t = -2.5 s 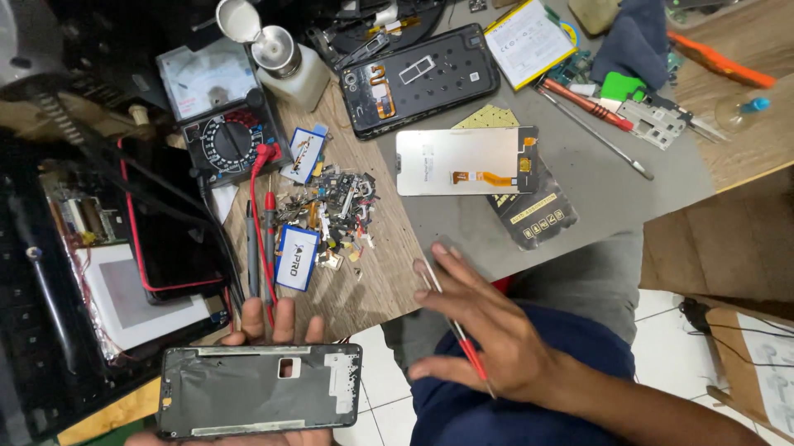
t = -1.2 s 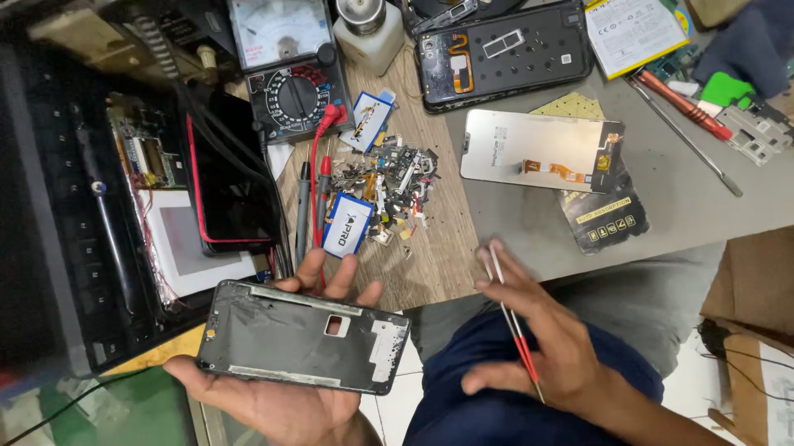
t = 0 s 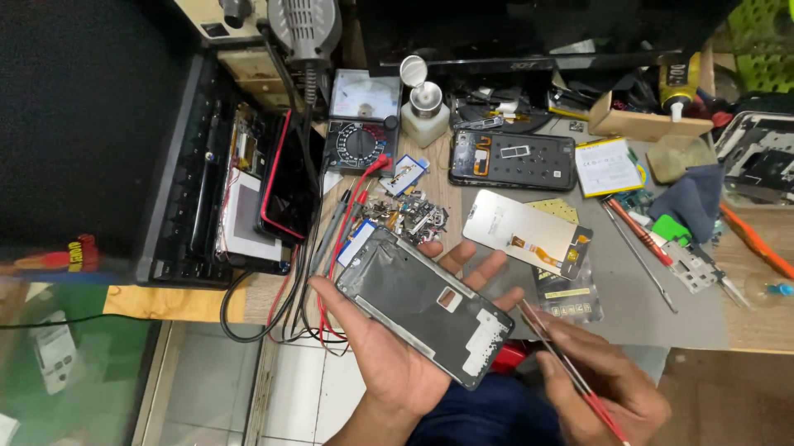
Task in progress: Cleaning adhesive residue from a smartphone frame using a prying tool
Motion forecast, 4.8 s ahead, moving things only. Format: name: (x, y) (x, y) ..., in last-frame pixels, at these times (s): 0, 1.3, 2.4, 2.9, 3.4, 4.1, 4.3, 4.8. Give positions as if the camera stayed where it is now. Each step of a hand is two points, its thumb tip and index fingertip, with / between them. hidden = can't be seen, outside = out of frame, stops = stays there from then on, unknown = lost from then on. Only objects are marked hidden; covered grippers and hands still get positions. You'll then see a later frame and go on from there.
black smartphone frame: (422, 307) (454, 317) (416, 352) (411, 359) (383, 356) (433, 343) (498, 332) (391, 226)
red-handled metal tweezers: (577, 378) (576, 387) (546, 372) (528, 363) (562, 363) (525, 361) (586, 358) (506, 270)
left hand: (310, 285)/(434, 252) (334, 305)/(475, 264) (318, 329)/(444, 305) (321, 353)/(436, 315) (358, 312)/(380, 315) (369, 290)/(391, 252) (422, 296)/(385, 243) (396, 335)/(394, 291)
right hand: (535, 360)/(550, 331) (525, 356)/(540, 344) (508, 339)/(505, 334) (502, 341)/(488, 335) (535, 339)/(523, 328) (480, 410)/(508, 346) (519, 407)/(563, 347) (452, 334)/(480, 256)

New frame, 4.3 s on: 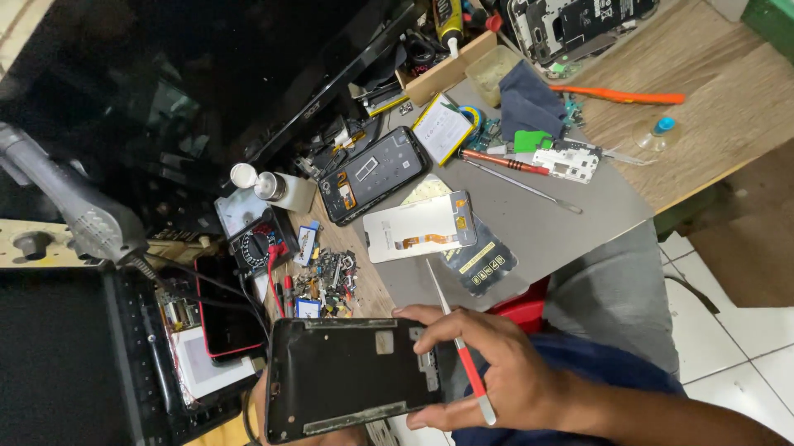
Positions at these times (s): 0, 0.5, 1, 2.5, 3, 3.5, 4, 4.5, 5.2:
black smartphone frame: (354, 375) (148, 387) (110, 340) (319, 397) (323, 404) (334, 404) (337, 404) (336, 410) (332, 414)
red-handled metal tweezers: (460, 343) (311, 330) (284, 332) (457, 362) (437, 383) (448, 374) (446, 381) stops
left hand: (298, 373)/(266, 340) (337, 397)/(321, 360) (300, 419)/(307, 331) (246, 436)/(299, 335) (254, 441)/(307, 340) (261, 436)/(326, 340) (266, 434)/(327, 339) (265, 445)/(325, 344) outside/(321, 351)
right hand: (413, 427)/(423, 351) (278, 419)/(275, 339) (236, 403)/(239, 325) (418, 360)/(420, 336) (391, 374)/(381, 369) (402, 369)/(391, 362) (398, 376)/(392, 372) stops

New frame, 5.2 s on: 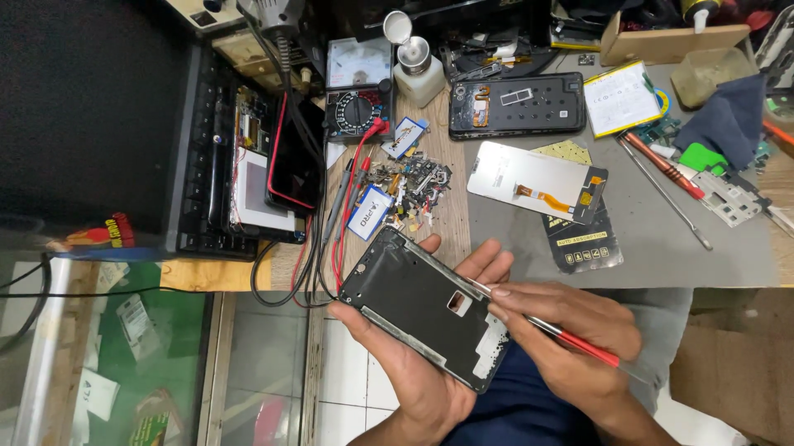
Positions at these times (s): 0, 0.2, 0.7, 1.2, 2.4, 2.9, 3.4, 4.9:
black smartphone frame: (424, 308) (424, 310) (430, 308) (430, 309) (429, 305) (436, 309) (447, 312) (456, 307)
red-handled metal tweezers: (561, 334) (562, 334) (562, 338) (559, 339) (566, 342) (570, 339) (577, 316) (587, 300)
left hand: (334, 312)/(437, 245) (334, 308)/(438, 245) (342, 308)/(442, 244) (342, 315)/(442, 244) (338, 307)/(442, 241) (344, 311)/(450, 242) (352, 304)/(464, 249) (364, 293)/(481, 245)
right hand: (493, 307)/(497, 298) (494, 308)/(499, 298) (496, 304)/(500, 297) (491, 304)/(499, 295) (499, 316)/(509, 301) (501, 314)/(509, 300) (527, 296)/(525, 300) (561, 282)/(550, 286)

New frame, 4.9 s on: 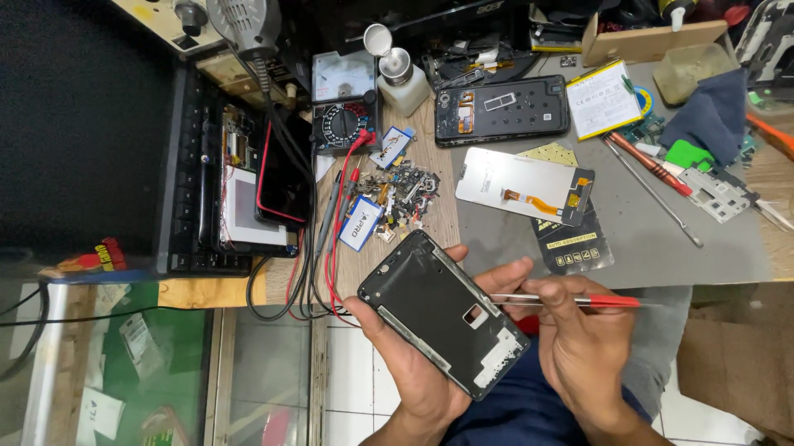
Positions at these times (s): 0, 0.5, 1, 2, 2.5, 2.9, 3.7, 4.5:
black smartphone frame: (442, 315) (449, 314) (457, 313) (388, 305) (362, 315) (356, 312) (360, 316) (320, 318)
red-handled metal tweezers: (577, 301) (580, 298) (578, 285) (583, 291) (486, 335) (472, 347) (508, 310) (492, 261)
left hand: (351, 305)/(465, 252) (358, 306)/(474, 254) (366, 291)/(484, 252) (298, 294)/(401, 245) (273, 309)/(369, 257) (274, 308)/(366, 254) (270, 312)/(365, 258) (237, 321)/(316, 260)
right hand: (550, 283)/(540, 288) (547, 280)/(542, 295) (540, 263)/(548, 304) (553, 268)/(528, 274) (430, 313)/(444, 295) (435, 318)/(448, 315) (446, 296)/(445, 277) (443, 242)/(434, 244)

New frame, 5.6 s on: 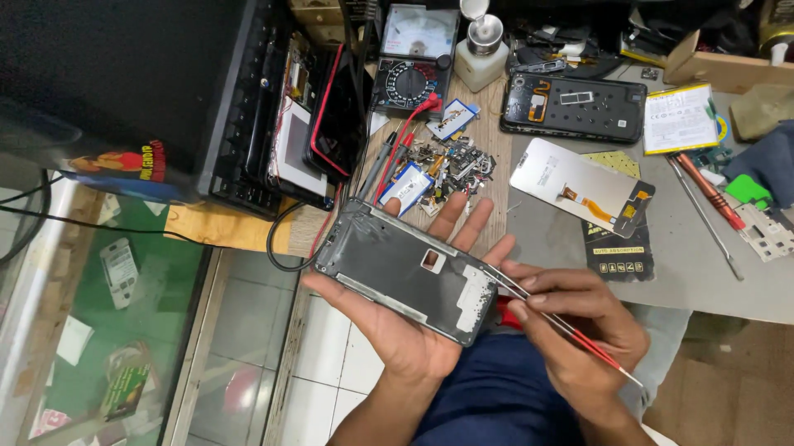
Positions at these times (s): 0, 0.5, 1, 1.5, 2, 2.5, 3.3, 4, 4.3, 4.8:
black smartphone frame: (406, 271) (420, 277) (424, 277) (430, 284) (434, 290) (438, 286) (451, 296) (452, 301) (449, 310) (446, 308)
red-handled metal tweezers: (566, 327) (572, 330) (575, 334) (570, 334) (575, 341) (586, 346) (572, 336) (566, 340) (564, 348) (568, 352)
left hand: (309, 286)/(402, 206) (321, 290)/(413, 202) (326, 289)/(417, 206) (329, 306)/(422, 212) (334, 309)/(426, 215) (341, 301)/(434, 214) (358, 305)/(451, 222) (357, 308)/(452, 228) (354, 319)/(447, 238) (354, 320)/(448, 236)
right hand: (515, 309)/(535, 304) (518, 306)/(537, 307) (524, 308)/(539, 312) (515, 312)/(531, 309) (516, 316)/(533, 315) (524, 315)/(539, 317) (509, 301)/(527, 302) (506, 306)/(524, 305) (502, 310)/(518, 313) (505, 311)/(523, 318)

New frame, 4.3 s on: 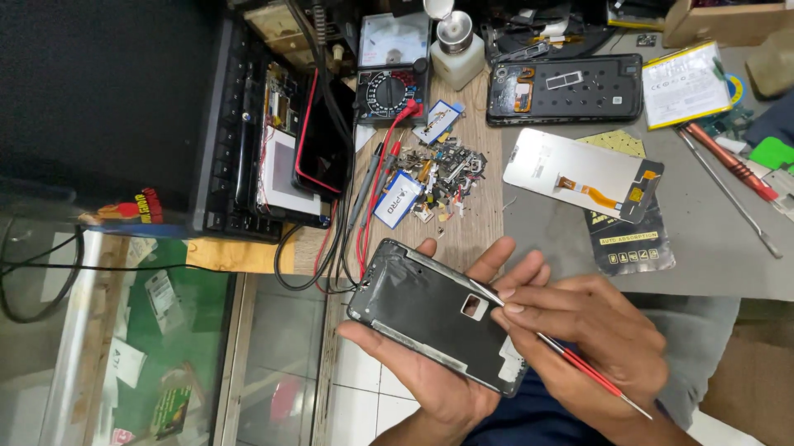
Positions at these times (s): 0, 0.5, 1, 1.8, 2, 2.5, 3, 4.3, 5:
black smartphone frame: (439, 317) (435, 316) (437, 305) (441, 323) (443, 321) (451, 323) (448, 322) (456, 318) (424, 320)
red-handled metal tweezers: (562, 349) (565, 354) (572, 346) (581, 371) (579, 366) (573, 366) (592, 375) (594, 351) (543, 358)
left hand: (345, 333)/(430, 243) (346, 334)/(430, 242) (354, 317)/(443, 231) (343, 333)/(413, 225) (348, 333)/(447, 239) (358, 320)/(402, 231) (353, 320)/(394, 229) (367, 337)/(398, 237) (334, 326)/(368, 242)
right hand: (495, 313)/(509, 315) (498, 313)/(515, 320) (502, 305)/(516, 311) (508, 326)/(527, 330) (512, 321)/(526, 326) (510, 325)/(526, 325) (515, 325)/(536, 333) (530, 309)/(541, 307) (486, 330)/(500, 334)

